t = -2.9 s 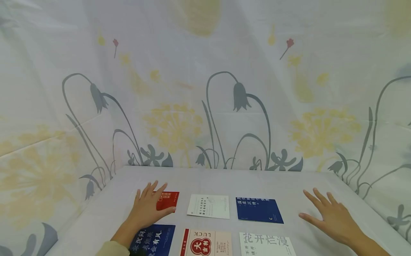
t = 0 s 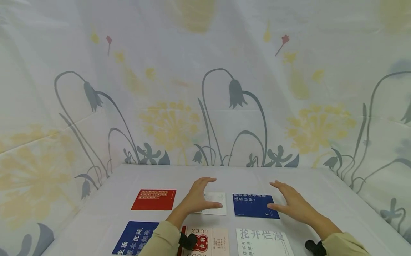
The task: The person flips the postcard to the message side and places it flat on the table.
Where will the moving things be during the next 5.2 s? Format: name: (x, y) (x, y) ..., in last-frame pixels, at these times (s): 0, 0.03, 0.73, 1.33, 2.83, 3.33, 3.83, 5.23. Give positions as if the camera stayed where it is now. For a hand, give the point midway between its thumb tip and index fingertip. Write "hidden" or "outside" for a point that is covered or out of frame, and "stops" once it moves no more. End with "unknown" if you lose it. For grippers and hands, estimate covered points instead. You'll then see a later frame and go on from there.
dark blue postcard with crescent moon: (256, 206) (256, 206) (256, 206) (256, 206) (256, 205) (255, 203) (256, 203) (254, 189)
left hand: (221, 191) (222, 191) (234, 196) (241, 202) (241, 207) (242, 206) (241, 204) (235, 187)
right hand: (270, 193) (270, 193) (264, 196) (263, 203) (264, 207) (266, 203) (270, 199) (276, 187)

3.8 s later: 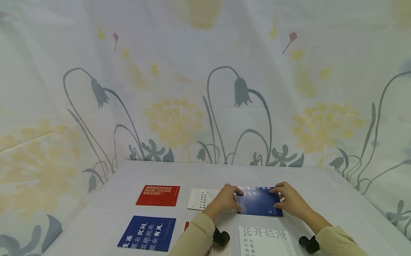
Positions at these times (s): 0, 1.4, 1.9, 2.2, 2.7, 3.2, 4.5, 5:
dark blue postcard with crescent moon: (259, 201) (258, 188) (256, 187) (256, 185) (258, 184) (257, 186) (259, 190) (259, 193)
left hand: (244, 202) (238, 185) (236, 185) (236, 183) (237, 184) (236, 183) (238, 187) (238, 190)
right hand: (273, 198) (280, 187) (277, 187) (278, 183) (280, 182) (278, 183) (281, 186) (281, 189)

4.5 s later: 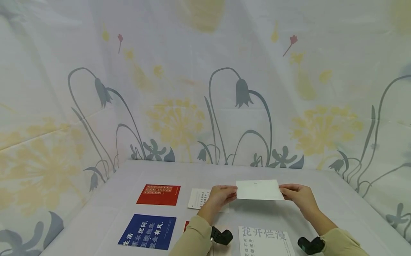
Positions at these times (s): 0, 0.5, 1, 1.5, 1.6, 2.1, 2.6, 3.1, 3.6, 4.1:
dark blue postcard with crescent moon: (259, 190) (259, 193) (258, 196) (259, 198) (259, 199) (259, 203) stops
left hand: (238, 188) (238, 190) (239, 193) (240, 198) (240, 199) (240, 202) (240, 203) (239, 198) (239, 197) (242, 201)
right hand: (281, 186) (281, 190) (281, 194) (281, 197) (281, 198) (279, 204) (279, 206) (279, 203) (278, 199) (276, 203)

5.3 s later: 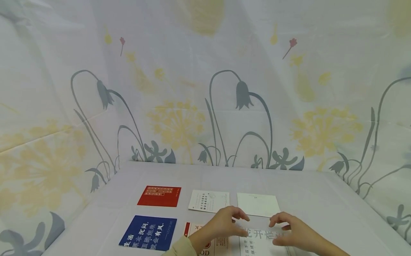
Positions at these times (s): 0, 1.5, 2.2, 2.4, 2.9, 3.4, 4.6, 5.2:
white postcard with large gray characters: (265, 243) (265, 242) (264, 238) (265, 232) (266, 222) (265, 216) (266, 219) (264, 222)
left hand: (249, 227) (248, 247) (247, 237) (245, 230) (244, 214) (242, 214) (240, 215) (239, 215)
right hand: (272, 230) (278, 250) (283, 235) (284, 230) (287, 212) (288, 219) (290, 216) (289, 213)

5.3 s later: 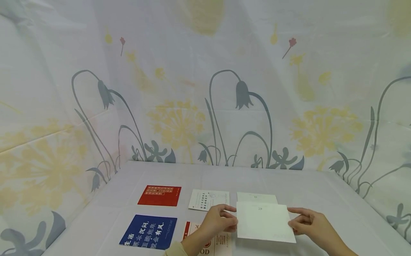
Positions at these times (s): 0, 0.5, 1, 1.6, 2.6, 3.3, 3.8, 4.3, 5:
white postcard with large gray characters: (265, 222) (265, 228) (265, 237) (267, 243) (270, 247) (260, 238) stops
left hand: (239, 215) (239, 221) (240, 226) (242, 230) (243, 231) (237, 220) (231, 216) (222, 211) (209, 202)
right hand: (288, 213) (289, 223) (290, 232) unknown

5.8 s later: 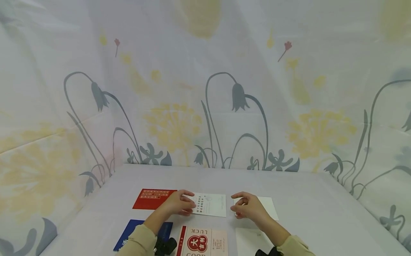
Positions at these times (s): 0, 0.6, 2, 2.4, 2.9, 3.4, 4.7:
white postcard with small dark text: (207, 205) (207, 205) (206, 204) (206, 203) (206, 202) (205, 200) (202, 187)
left hand: (197, 199) (194, 196) (193, 203) (192, 204) (193, 203) (192, 199) (186, 183)
right hand: (233, 201) (225, 195) (220, 206) (220, 206) (220, 204) (221, 198) (223, 183)

